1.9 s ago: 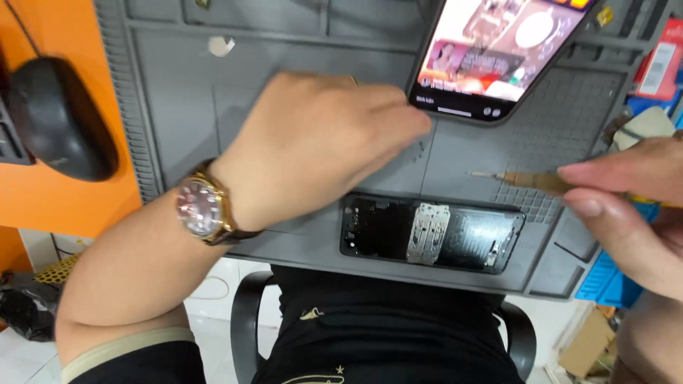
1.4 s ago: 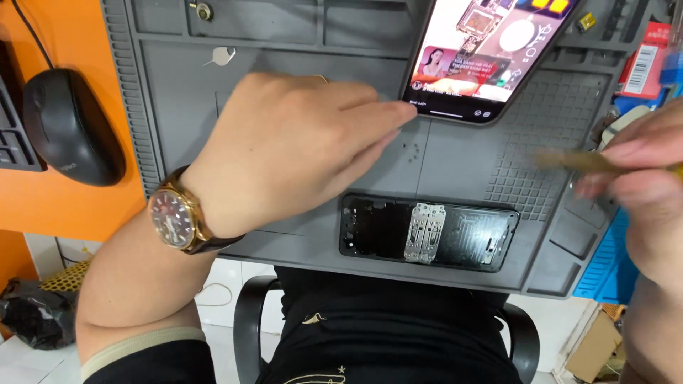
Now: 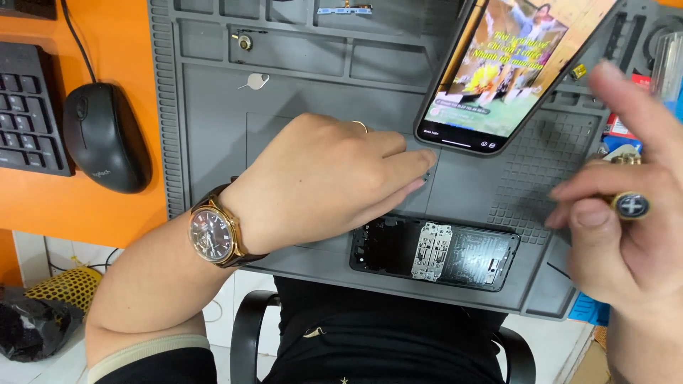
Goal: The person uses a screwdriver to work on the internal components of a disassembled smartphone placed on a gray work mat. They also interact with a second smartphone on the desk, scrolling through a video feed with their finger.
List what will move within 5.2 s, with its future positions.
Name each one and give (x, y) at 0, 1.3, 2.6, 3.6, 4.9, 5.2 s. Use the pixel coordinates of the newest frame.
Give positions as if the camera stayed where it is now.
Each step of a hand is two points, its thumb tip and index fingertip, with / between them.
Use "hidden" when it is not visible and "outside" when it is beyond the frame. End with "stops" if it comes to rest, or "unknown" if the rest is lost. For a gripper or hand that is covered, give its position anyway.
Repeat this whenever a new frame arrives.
yellow precision screwdriver: (624, 203) (551, 217) (522, 225) (515, 224) (510, 221) (509, 220)
right hand: (592, 207)/(564, 190) (538, 192)/(529, 205) (523, 200)/(511, 211) (510, 197)/(509, 210) stops

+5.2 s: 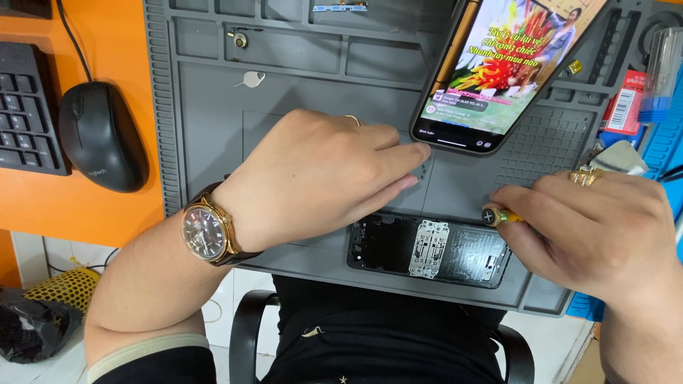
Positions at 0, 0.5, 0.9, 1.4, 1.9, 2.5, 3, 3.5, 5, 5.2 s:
yellow precision screwdriver: (506, 217) (505, 215) (507, 216) (510, 216) (511, 215) (511, 214) (511, 215) (510, 212) (515, 194) (514, 194)
left hand: (407, 175)/(399, 162) (409, 175)/(396, 163) (409, 176)/(396, 164) (409, 176)/(396, 164) (408, 176)/(396, 164) (408, 176)/(399, 161) (409, 177)/(398, 161) (410, 174)/(455, 131) (411, 169)/(460, 108) (410, 172)/(459, 113)
right hand: (507, 192)/(503, 204) (510, 191)/(505, 203) (507, 190)/(503, 205) (510, 192)/(503, 203) (514, 189)/(503, 199) (516, 192)/(502, 197) (520, 192)/(503, 197) (512, 194)/(502, 193) (501, 187)/(495, 135) (501, 186)/(496, 133)

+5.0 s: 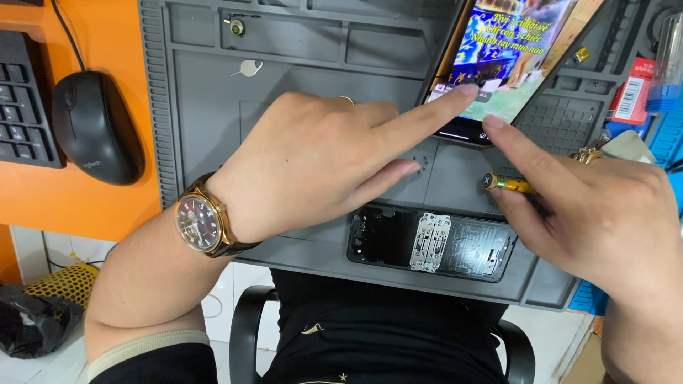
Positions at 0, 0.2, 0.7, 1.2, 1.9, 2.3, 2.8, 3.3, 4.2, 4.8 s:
left hand: (411, 159)/(462, 93) (410, 162)/(461, 99) (414, 163)/(462, 102) (412, 165)/(458, 110) (413, 166)/(457, 112) (410, 168)/(456, 115) (413, 171)/(459, 116) (410, 168)/(456, 115) (412, 170)/(450, 120) (412, 174)/(453, 123)

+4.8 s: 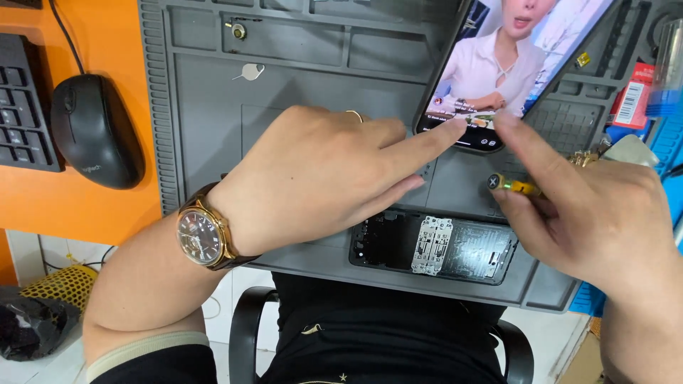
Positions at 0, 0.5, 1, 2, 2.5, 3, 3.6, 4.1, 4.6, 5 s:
yellow precision screwdriver: (521, 187) (578, 177) (631, 167) (540, 218) (538, 217) (536, 217) stops
left hand: (414, 177)/(455, 127) (409, 169)/(448, 122) (411, 169)/(456, 122) (411, 165)/(465, 115) (414, 163)/(462, 115) (409, 151)/(460, 97) (411, 158)/(459, 94) stops
right hand: (510, 179)/(510, 124) (644, 225)/(637, 232) (656, 199)/(629, 199) (540, 187)/(520, 189) (529, 185)/(520, 185) stops

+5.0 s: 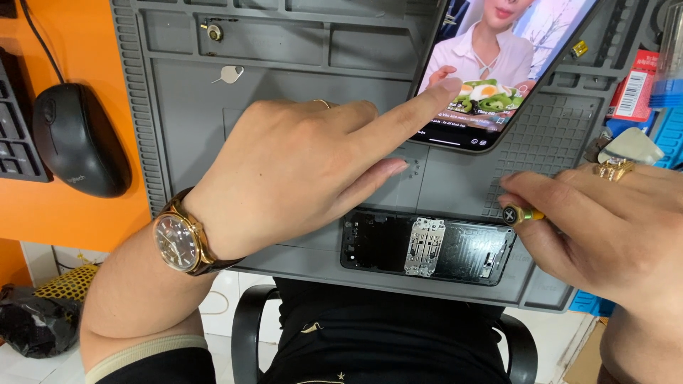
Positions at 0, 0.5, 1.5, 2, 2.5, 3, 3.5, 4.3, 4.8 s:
left hand: (394, 159)/(442, 91) (394, 160)/(443, 94) (400, 158)/(456, 115) (399, 161)/(451, 115) (395, 160)/(444, 75) (396, 162)/(439, 79) (397, 163)/(451, 98) (397, 162)/(438, 68) (394, 152)/(438, 70)

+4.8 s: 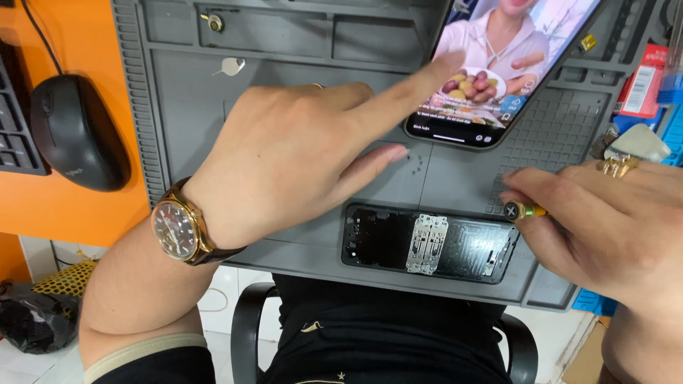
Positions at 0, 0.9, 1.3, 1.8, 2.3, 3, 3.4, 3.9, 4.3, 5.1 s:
yellow precision screwdriver: (530, 211) (532, 215) (530, 219) (532, 217) (531, 219) (626, 259) (581, 245) (563, 253) (576, 279) (547, 256)
left hand: (398, 148)/(444, 64) (400, 148)/(454, 81) (401, 147)/(444, 62) (406, 147)/(447, 64) (406, 159)/(465, 93) (409, 172)/(447, 139) (417, 176)/(418, 162) (407, 176)/(434, 149) (410, 174)/(422, 148) (405, 166)/(439, 124)
right hand: (533, 178)/(516, 178) (523, 182)/(519, 180) (528, 184)/(518, 183) (520, 189)/(518, 183) (530, 185)/(519, 188) (640, 254)/(583, 195) (545, 258)/(541, 203) (529, 262)/(527, 215) (551, 295)/(537, 236) (511, 261)/(514, 215)

